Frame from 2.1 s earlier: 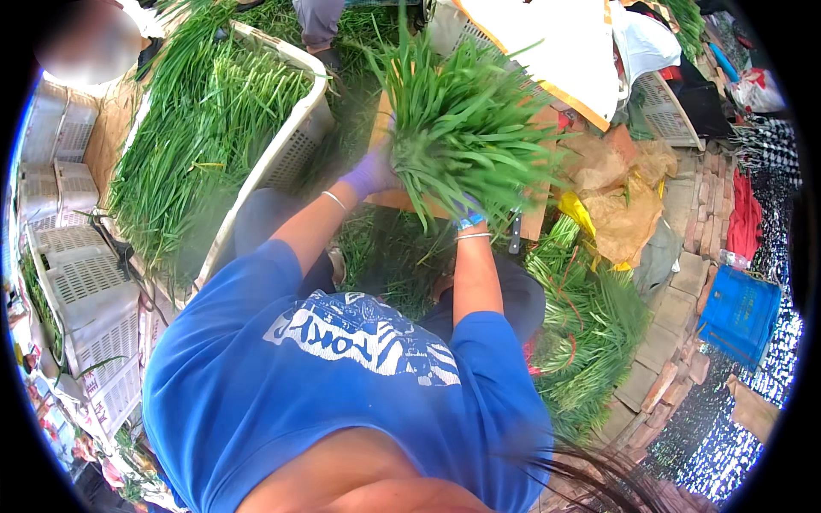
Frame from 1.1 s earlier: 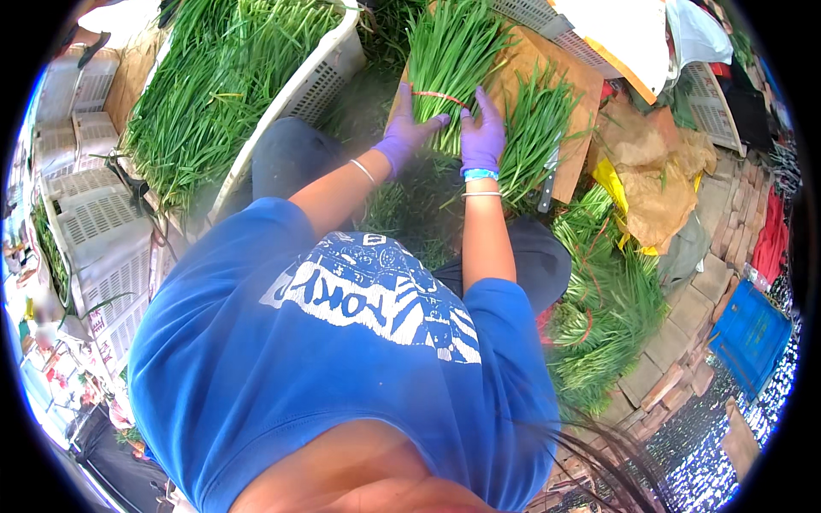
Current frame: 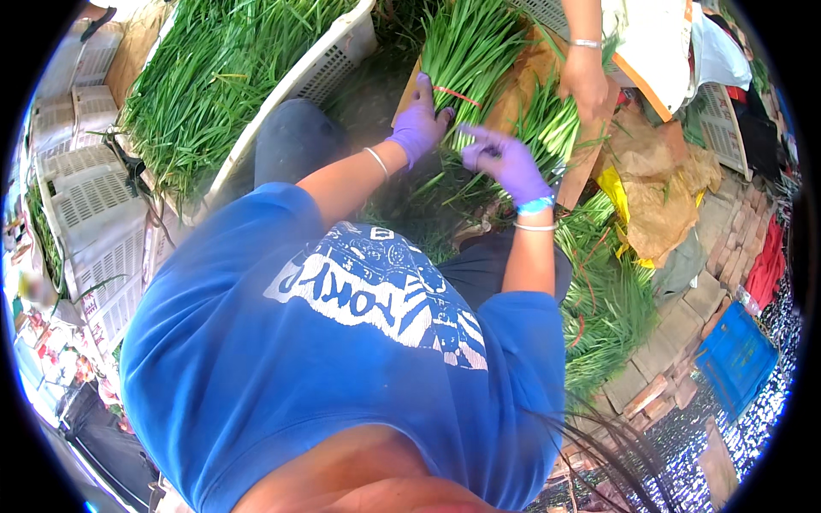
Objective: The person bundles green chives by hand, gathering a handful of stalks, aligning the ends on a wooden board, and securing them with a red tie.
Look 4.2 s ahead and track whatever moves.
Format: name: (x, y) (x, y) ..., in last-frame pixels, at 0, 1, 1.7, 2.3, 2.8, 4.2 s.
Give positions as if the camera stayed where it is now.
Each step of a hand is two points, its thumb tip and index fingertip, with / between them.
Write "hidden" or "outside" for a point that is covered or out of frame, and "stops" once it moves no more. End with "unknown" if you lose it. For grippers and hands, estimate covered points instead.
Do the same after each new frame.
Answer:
bundle of green chives with red tie: (464, 71) (469, 63) (466, 78) (452, 94) hidden (471, 52)
left hand: (450, 112)/(423, 75) (477, 122)/(429, 80) (454, 141)/(423, 67) (277, 151)/(217, 130) (282, 148)/(231, 121) (477, 114)/(420, 77)
right hand: (474, 163)/(468, 135) (470, 137)/(473, 130) (414, 160)/(407, 150) (349, 178)/(351, 170) (360, 181)/(368, 174) (500, 101)/(473, 93)

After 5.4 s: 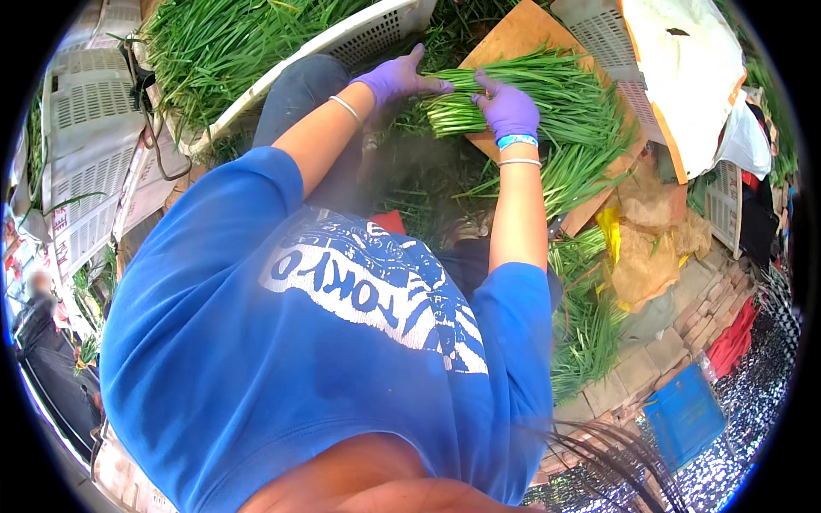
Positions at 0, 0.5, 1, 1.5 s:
left hand: (449, 93)/(418, 50) (473, 123)/(475, 54) (477, 116)/(481, 73) (481, 115)/(480, 87)
right hand: (478, 97)/(483, 74) (498, 101)/(502, 95) (484, 100)/(485, 103) (491, 138)/(490, 144)

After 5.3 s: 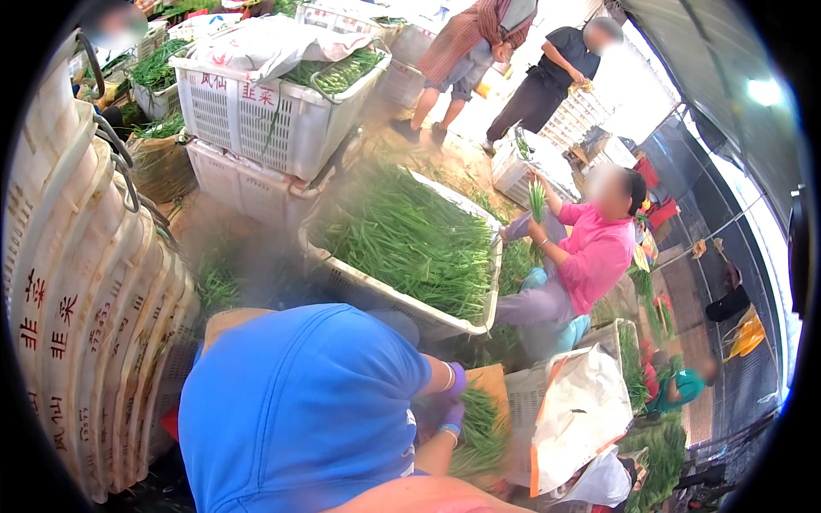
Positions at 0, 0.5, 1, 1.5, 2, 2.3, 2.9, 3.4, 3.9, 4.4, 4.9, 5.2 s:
bundle of green chives with red tie: (475, 410) (468, 414) (462, 421) (473, 431) (468, 407) (466, 417) (470, 412) (461, 413) (459, 414) (462, 416) (456, 420) (455, 408)
left hand: (449, 400)/(450, 395) (428, 405)/(448, 383) (428, 402)/(437, 387) (434, 422)/(457, 395) (430, 400)/(458, 372) (429, 407)/(454, 385) (423, 403)/(452, 373) (420, 405)/(444, 382) (429, 401)/(440, 392) (423, 410)/(445, 384) (429, 406)/(433, 380) (419, 406)/(418, 382)
right hand: (449, 395)/(441, 398) (448, 390)/(438, 389) (437, 408)/(435, 407) (447, 419)/(437, 412) (463, 401)/(454, 405) (456, 410)/(448, 419) (447, 398)/(445, 402) (441, 404)/(432, 405) (430, 411)/(418, 415) (444, 446)/(439, 438) (432, 428)/(428, 412) (435, 419)/(425, 404)

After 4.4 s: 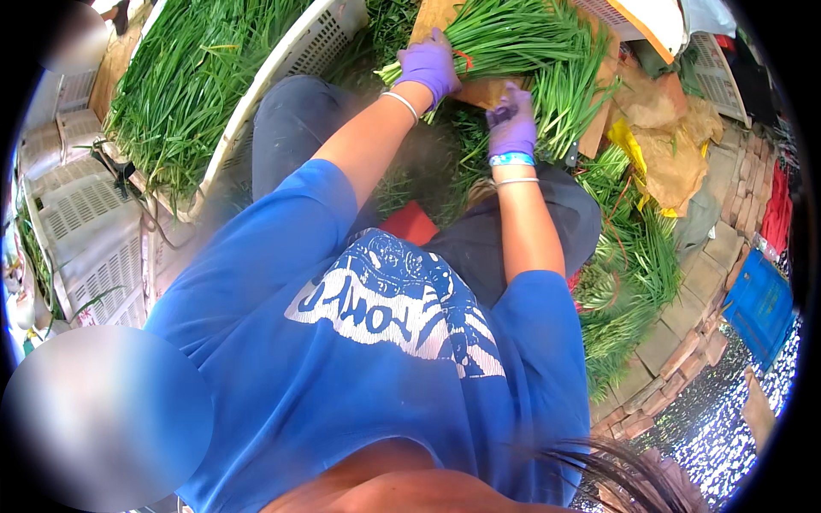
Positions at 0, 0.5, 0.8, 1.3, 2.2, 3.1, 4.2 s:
bundle of green chives with red tie: (494, 41) (495, 51) (477, 42) outside (503, 10) (450, 27) (435, 26)
left hand: (457, 83)/(433, 38) (453, 78)/(420, 49) (447, 88)/(415, 67) (517, 44)/outside (468, 72)/(470, 47) (486, 43)/(465, 67) (437, 62)/(431, 64)
right hand: (523, 91)/(509, 87) (489, 86)/(464, 74) (477, 77)/(450, 74) (517, 11)/outside (473, 63)/(487, 35) (474, 65)/(487, 27) (440, 79)/(474, 28)

